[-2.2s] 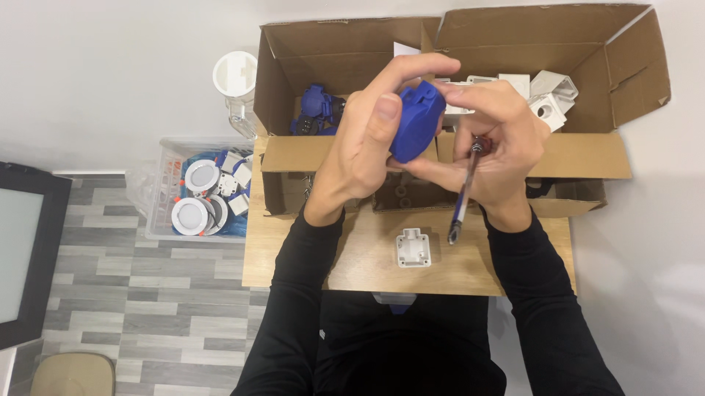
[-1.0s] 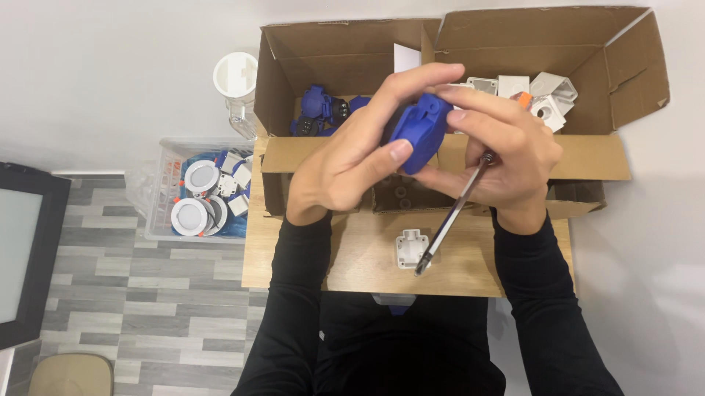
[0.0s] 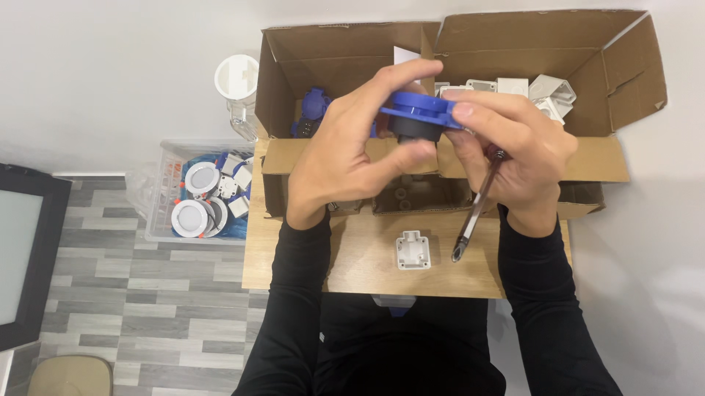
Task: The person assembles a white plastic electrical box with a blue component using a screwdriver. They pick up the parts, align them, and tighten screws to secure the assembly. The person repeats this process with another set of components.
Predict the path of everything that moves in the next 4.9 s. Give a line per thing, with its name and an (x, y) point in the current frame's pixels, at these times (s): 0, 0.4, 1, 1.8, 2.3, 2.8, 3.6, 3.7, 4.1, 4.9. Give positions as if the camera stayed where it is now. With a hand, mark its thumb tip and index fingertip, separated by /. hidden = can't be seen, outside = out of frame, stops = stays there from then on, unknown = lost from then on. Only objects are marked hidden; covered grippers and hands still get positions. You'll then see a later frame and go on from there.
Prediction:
blue socket insert with flip lid and black back: (420, 114) (432, 118) (426, 111) (420, 108) (351, 81) (311, 79) (369, 84) (376, 85) stops
white plastic electrical box: (413, 251) (413, 251) (413, 251) (413, 251) (413, 251) (418, 234) (424, 211) (446, 187) (514, 175) (531, 185)
orange-handled screwdriver: (488, 181) (496, 177) (499, 187) (496, 172) (450, 255) (428, 252) (481, 232) (505, 227) (554, 236) (558, 240)
left hand: (434, 144)/(438, 70) (436, 148)/(439, 82) (420, 120)/(434, 69) (430, 134)/(437, 80) (358, 83)/(361, 37) (332, 92)/(319, 66) (421, 129)/(396, 99) (451, 173)/(439, 112) (485, 234)/(501, 119) (477, 219)/(505, 124)
right hand: (453, 124)/(460, 112) (458, 137)/(476, 79) (455, 126)/(471, 113) (451, 120)/(473, 84) (404, 260)/(392, 223) (421, 249)/(405, 247) (436, 256)/(417, 197) (446, 225)/(449, 172) (481, 239)/(537, 172) (489, 222)/(542, 189)

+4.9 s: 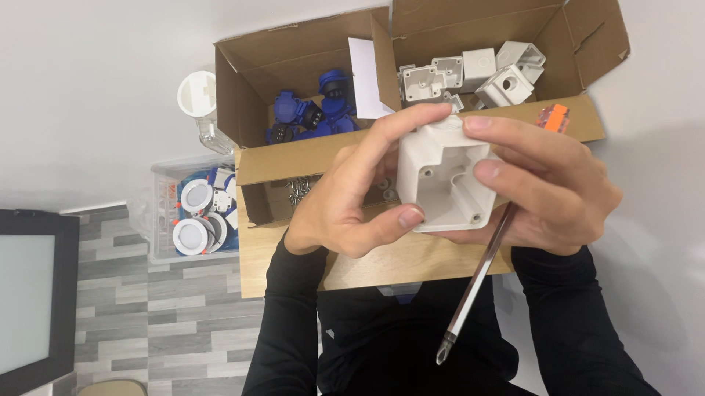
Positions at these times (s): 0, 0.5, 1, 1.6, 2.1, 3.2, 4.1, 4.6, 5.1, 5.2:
white plastic electrical box: (446, 176) (449, 190) (445, 193) (440, 192) (437, 185) (419, 192) (412, 193) (418, 182) (392, 162) (390, 162)
orange-handled screwdriver: (506, 220) (485, 220) (483, 222) (479, 222) (473, 227) (459, 209) (457, 211) (453, 209) (462, 208) (463, 207)
left hand: (423, 210)/(441, 110) (428, 203)/(462, 135) (423, 204)/(458, 141) (421, 204)/(455, 141) (406, 188)/(450, 130) (405, 150)/(433, 170) (401, 151)/(424, 172) (404, 140)/(430, 155) (357, 161)/(398, 107) (359, 168)/(393, 111)
right hand: (439, 210)/(484, 171) (420, 222)/(446, 183) (419, 218)/(446, 182) (417, 217)/(448, 182) (405, 224)/(435, 197) (410, 198)/(424, 145) (407, 180)/(419, 155) (406, 179)/(407, 180) (416, 188)/(454, 162) (413, 191)/(455, 160)

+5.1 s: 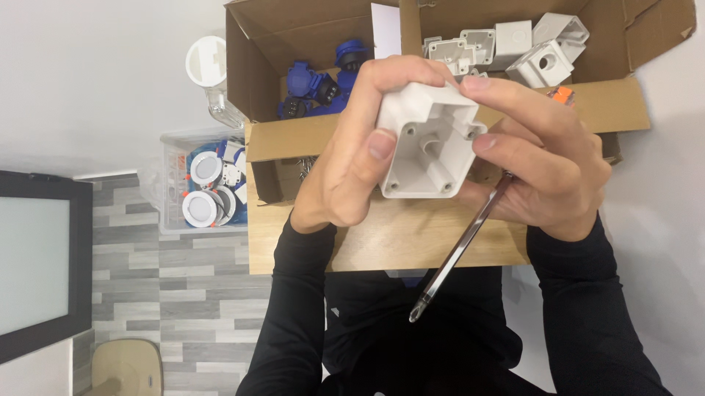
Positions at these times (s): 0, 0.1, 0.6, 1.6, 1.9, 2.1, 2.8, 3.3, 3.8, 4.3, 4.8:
white plastic electrical box: (428, 142) (427, 142) (437, 150) (430, 145) (427, 120) (430, 115) (444, 123) (440, 129) (437, 133) (436, 133) (456, 144)
orange-handled screwdriver: (495, 196) (496, 195) (495, 197) (494, 200) (530, 202) (557, 205) (521, 216) (523, 214) (523, 217) (516, 217) (507, 213)
left hand: (385, 139)/(434, 78) (387, 148)/(429, 82) (423, 200)/(422, 114) (434, 195)/(412, 115) (469, 181)/(368, 85) (475, 157)/(403, 87) (451, 142)/(403, 99) (450, 147)/(399, 121) (440, 150)/(394, 134) (447, 154)/(393, 134) (482, 183)/(434, 133)
right hand: (444, 171)/(490, 145) (439, 175)/(491, 142) (447, 167)/(502, 129) (454, 166)/(485, 116) (479, 146)/(509, 144) (494, 141)/(528, 136) (476, 135)/(492, 155) (505, 137)/(479, 161) (497, 146)/(481, 161) (494, 141)/(476, 158) (459, 157)/(494, 118)

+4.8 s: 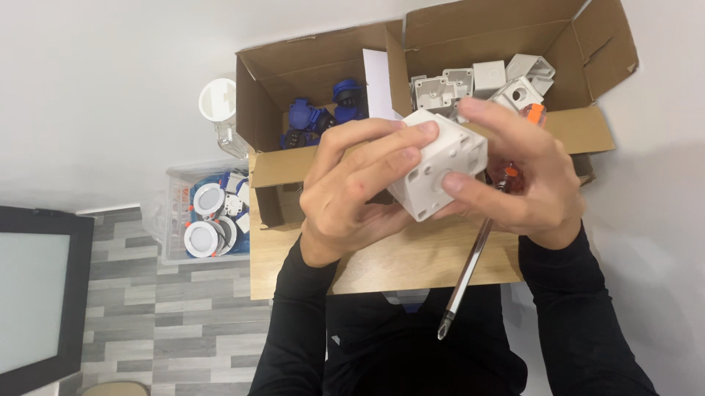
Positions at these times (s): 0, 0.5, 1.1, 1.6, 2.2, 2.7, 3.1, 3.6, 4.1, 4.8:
white plastic electrical box: (436, 163) (432, 161) (434, 159) (430, 159) (424, 151) (425, 144) (541, 76) hidden hidden hidden
orange-handled screwdriver: (487, 223) (486, 207) (493, 204) (490, 201) (483, 195) (484, 189) (578, 112) (545, 82) (591, 107) (533, 195)
left hand: (460, 195)/(413, 151) (447, 177)/(423, 144) (445, 172)/(421, 140) (440, 165)/(418, 140) (429, 152)/(415, 130) (434, 148)/(415, 119) (445, 131)/(423, 127) (487, 235)/(485, 226) (494, 381)/(497, 368) outside
right hand: (443, 177)/(467, 141) (432, 195)/(438, 166) (430, 189)/(433, 163) (430, 194)/(434, 162) (425, 181)/(432, 146) (424, 173)/(431, 141) (527, 72)/(580, 89) (522, 72)/(550, 83) (545, 78)/(570, 77) (502, 187)/(519, 150)

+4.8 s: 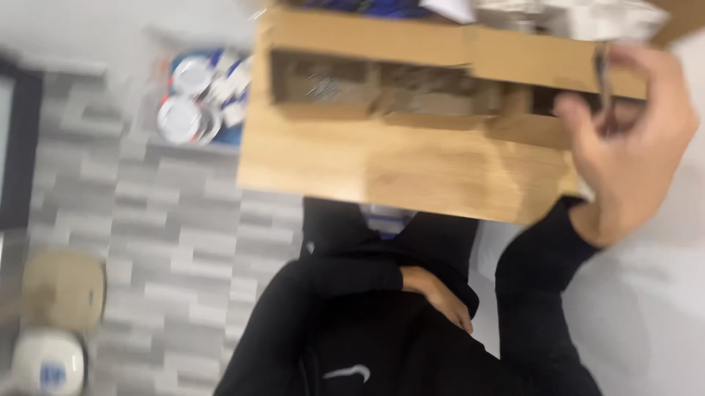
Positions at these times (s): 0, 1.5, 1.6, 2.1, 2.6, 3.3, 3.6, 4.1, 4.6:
orange-handled screwdriver: (605, 110) (521, 164) (522, 162) (503, 163) (525, 184) stops
assembled white box with blue socket: hidden (255, 101) (260, 98) (225, 112) (264, 134) (432, 187) stops
left hand: (463, 336)/(450, 341) (275, 106)/(251, 90) (278, 104)/(254, 87) (228, 108)/(203, 113) (272, 150)/(230, 121) (431, 201)/(437, 174) (428, 185)/(437, 177) (441, 203)/(428, 177) (425, 189)/(413, 184)
right hand: (569, 99)/(612, 52) (491, 160)/(491, 155) (495, 160)/(494, 154) (488, 163)/(492, 156) (466, 184)/(469, 177) (424, 197)/(436, 163) stops

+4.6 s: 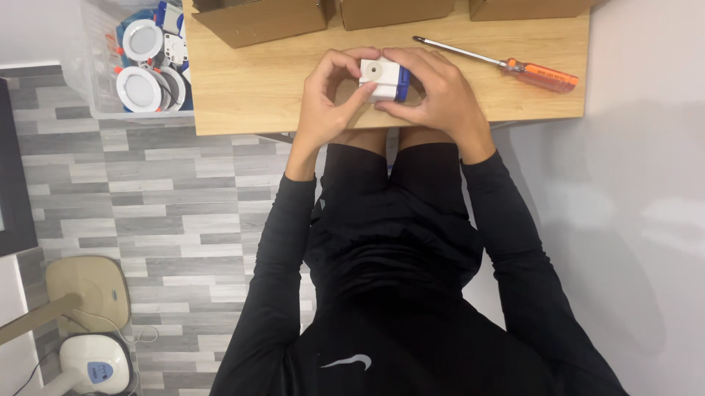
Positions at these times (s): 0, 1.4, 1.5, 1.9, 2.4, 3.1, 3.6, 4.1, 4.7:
orange-handled screwdriver: (497, 63) (497, 63) (497, 63) (497, 63) (497, 63) (499, 65) (519, 86) (495, 116) (494, 114)
small round white plug cap: (373, 69) (374, 68) (374, 68) (373, 35) hidden hidden hidden hidden hidden
left hand: (374, 84)/(359, 79) (374, 81)/(362, 71) (376, 78)/(368, 65) (379, 47)/(376, 25) outside (410, 91)/(400, 70) (406, 100)/(401, 65) stops
right hand: (376, 102)/(385, 54) (377, 100)/(386, 54) (375, 102)/(388, 56) (377, 105)/(385, 55) (378, 106)/(389, 57) (527, 85)/(542, 61) (561, 107)/(577, 99) (547, 121)/(553, 119) (551, 114)/(550, 112)

